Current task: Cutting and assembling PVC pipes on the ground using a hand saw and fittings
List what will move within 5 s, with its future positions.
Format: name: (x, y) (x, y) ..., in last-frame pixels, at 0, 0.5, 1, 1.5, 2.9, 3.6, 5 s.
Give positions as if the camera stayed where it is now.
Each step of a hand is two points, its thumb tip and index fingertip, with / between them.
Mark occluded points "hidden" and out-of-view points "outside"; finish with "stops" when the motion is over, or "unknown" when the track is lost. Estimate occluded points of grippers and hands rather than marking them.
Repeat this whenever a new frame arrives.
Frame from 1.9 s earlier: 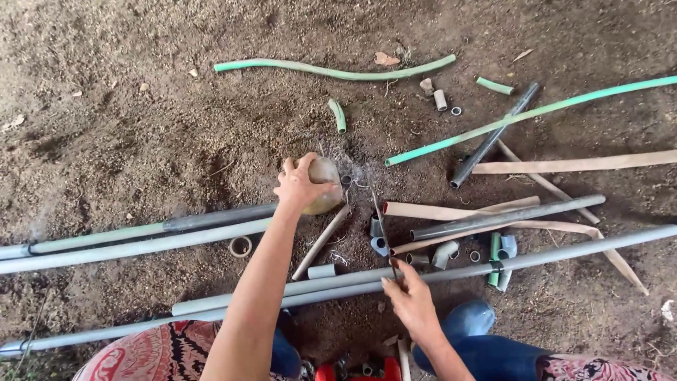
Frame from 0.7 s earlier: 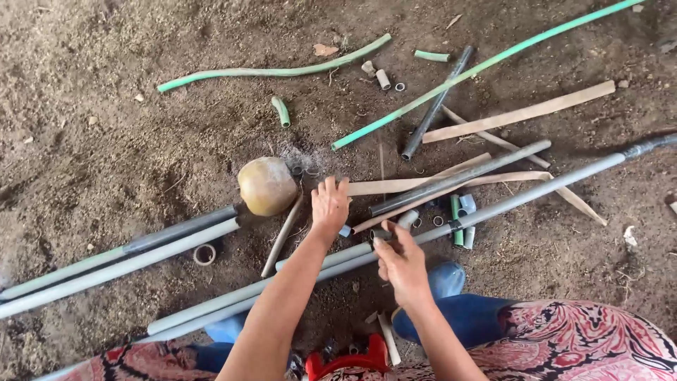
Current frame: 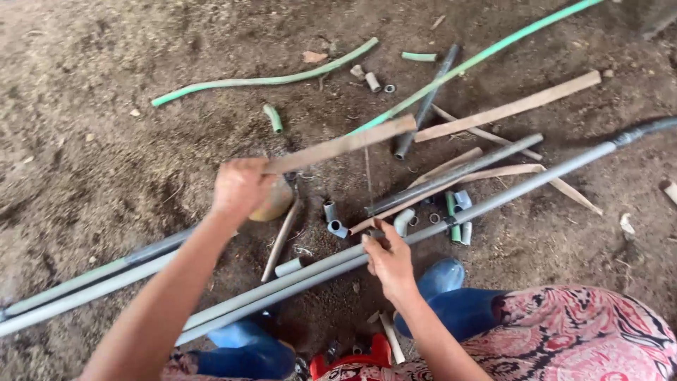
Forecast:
metal saw blade: (369, 185) (315, 214) (259, 194) (274, 210) (303, 185) (412, 143) (299, 244)
short flattened tan hose: (338, 146) (199, 199) (196, 200) (208, 196) (195, 190) (331, 215) (331, 215)
small blue-grey elbow fitting: (337, 228) (337, 228) (337, 228) (337, 228) (337, 228) (337, 228) (333, 243)
left hand: (275, 180)/(267, 166) (158, 230)/(149, 224) (147, 244)/(140, 234) (235, 199)/(229, 179) (227, 190)/(231, 183) (323, 202)/(323, 193) (324, 250)/(318, 237)
right hand: (365, 239)/(373, 224) (334, 262)/(331, 252) (291, 233)/(290, 213) (301, 249)/(304, 218) (352, 238)/(351, 219) (424, 227)/(448, 203) (322, 263)/(322, 239)

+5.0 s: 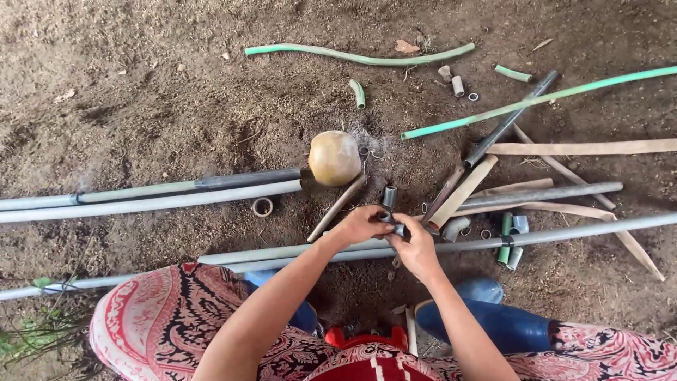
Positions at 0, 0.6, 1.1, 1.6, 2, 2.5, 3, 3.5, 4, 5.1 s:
short flattened tan hose: (462, 193) (462, 193) (462, 193) (462, 193) (462, 193) (462, 193) (462, 193) (462, 193) (462, 193) (524, 171)
small blue-grey elbow fitting: (396, 225) (511, 160) (428, 128) (449, 140) (471, 144) (447, 153) (431, 170) (430, 168) (565, 80) (567, 130)
short beige pipe: (337, 207) (353, 193) (340, 199) (366, 187) (392, 190) (403, 189) (401, 194) (398, 187) (376, 191) (362, 208)
left hand: (391, 228)/(385, 215) (341, 209)/(329, 204) (344, 205)/(335, 195) (365, 200)/(361, 192) (391, 204)/(388, 193) (392, 201)/(393, 196) (397, 202)/(395, 195) (400, 199)/(396, 183) (371, 205)/(367, 197) (445, 235)/(445, 221)
right hand: (390, 238)/(395, 217) (495, 176)/(509, 152) (432, 142)/(423, 115) (452, 155)/(442, 130) (482, 155)/(465, 134) (458, 161)/(437, 141) (445, 174)/(424, 155) (435, 176)/(421, 154) (552, 91)/(559, 70) (563, 142)/(567, 121)

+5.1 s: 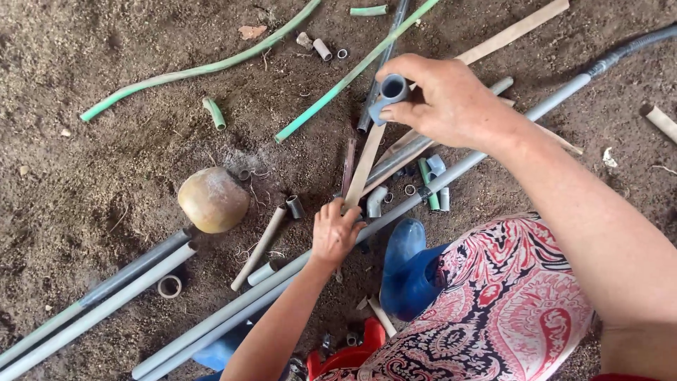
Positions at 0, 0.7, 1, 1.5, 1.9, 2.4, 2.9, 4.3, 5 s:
short flattened tan hose: (365, 164) (336, 155) stops
small blue-grey elbow fitting: (388, 97) (383, 99) (386, 102) (390, 94) (378, 84) (304, 211) (271, 238) (63, 254) (240, 235)
long bent tan hose: (402, 163) (402, 163) (390, 168) (404, 158) (402, 167) (355, 192) stops
dark grey PVC pipe: (413, 148) (413, 148) (413, 148) (413, 148) (413, 148) (413, 148) (413, 148) hidden (367, 80)
left hand: (359, 224)/(354, 211) (317, 196)/(321, 193) (326, 225)/(320, 219) (289, 221)/(284, 213) (276, 245)/(271, 237) (309, 250)/(277, 202) (268, 273)/(259, 250) (131, 242)/(100, 206) (251, 244)/(241, 225)
right hand: (388, 114)/(383, 87) (386, 120)/(376, 90) (387, 122)/(377, 93) (389, 112)/(381, 82) (377, 98)/(377, 67) (304, 222)/(309, 205) (345, 198)/(338, 189) unknown

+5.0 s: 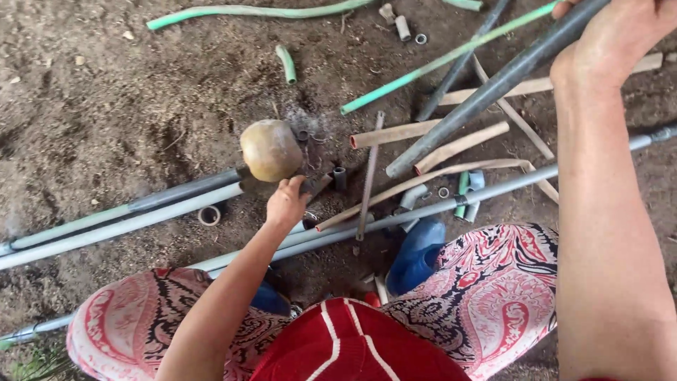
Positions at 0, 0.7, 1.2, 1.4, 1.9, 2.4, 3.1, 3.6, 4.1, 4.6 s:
small blue-grey elbow fitting: (307, 186) (307, 201) stops
short beige pipe: (319, 186) (304, 196) (288, 230) stops
dark grey PVC pipe: (508, 77) (506, 89) (535, 80) (452, 77) (198, 85) (191, 69) (186, 66) (322, 23) outside (409, 71)
large blue-grey elbow fitting: (476, 180) (476, 180) (476, 180) (476, 180) (462, 166) (447, 150) (256, 162) (230, 158) (207, 153) (170, 150)
left hand: (306, 197)/(301, 178) (292, 231)/(290, 221) (369, 203)/(348, 159) (373, 202)/(359, 176) (252, 160)/(243, 167) (242, 146)/(232, 144) (264, 164)/(259, 157) (274, 137)/(290, 140) (198, 124)/(205, 124) (152, 130)/(169, 111)
right hand: outside outside outside (516, 33)/(487, 33) (475, 186)/(477, 189) (440, 154)/(455, 141) (269, 161)/(263, 131) (286, 95)/(294, 84) (413, 78)/(427, 55) (458, 76)/(447, 55)

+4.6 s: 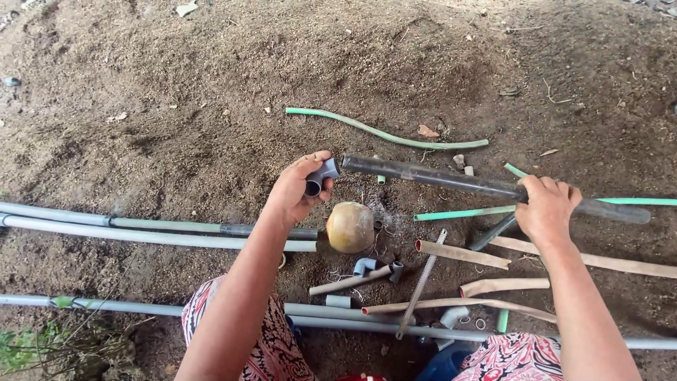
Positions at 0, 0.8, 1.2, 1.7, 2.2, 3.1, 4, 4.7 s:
dark grey PVC pipe: (495, 188) (492, 192) (491, 197) (487, 204) (444, 215) (462, 175) (482, 249) (504, 231)
large blue-grey elbow fitting: (322, 176) (313, 180) (310, 185) (313, 189) (288, 178) (568, 48) (621, 245) (636, 260)
left hand: (319, 159)/(330, 152) (313, 157)/(330, 164) (312, 157)/(329, 171) (304, 149)/(332, 173) (266, 143)/(284, 161) (405, 261)/(388, 226) (381, 267)/(372, 249) (352, 247)/(345, 240)
right hand: (526, 206)/(522, 188) (522, 204)/(513, 188) (519, 205)/(514, 194) (509, 211)/(502, 209) (470, 228)/(474, 221) (408, 206)/(422, 209) (416, 263)/(404, 238) (446, 230)/(433, 207)

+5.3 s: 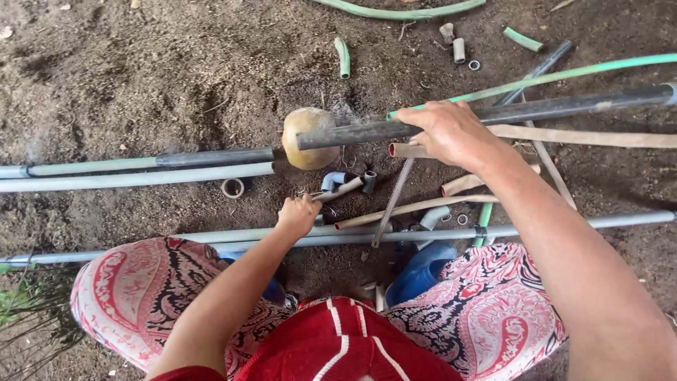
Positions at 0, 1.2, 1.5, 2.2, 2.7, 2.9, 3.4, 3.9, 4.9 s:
short beige pipe: (336, 192) (319, 206) stops
dark grey PVC pipe: (487, 116) (461, 123) (442, 132) (448, 133) (445, 149) (464, 162) (479, 191) (489, 189) (488, 209)
large blue-grey elbow fitting: (673, 94) (668, 110) outside (659, 122) (614, 190) (630, 257) (666, 289) outside outside
light grey threaded elbow fitting: (435, 217) (435, 217) (427, 218) (414, 219) (343, 182) (278, 178) (216, 154) (214, 147) (230, 157)
left hand: (311, 210)/(309, 212) (369, 209)/(366, 206) (420, 229)/(422, 227) (402, 226)/(403, 212) (339, 196)/(340, 168) (294, 176)/(289, 143) (245, 153)/(249, 122) (242, 143)/(244, 119) (260, 158)/(267, 140)
right hand: (419, 135)/(394, 112) (412, 136)/(384, 110) (417, 142)/(385, 112) (413, 144)/(388, 119) (407, 162)/(392, 125) (421, 166)/(412, 118) (425, 187)/(405, 138) (429, 182)/(406, 140) (422, 190)/(399, 153)

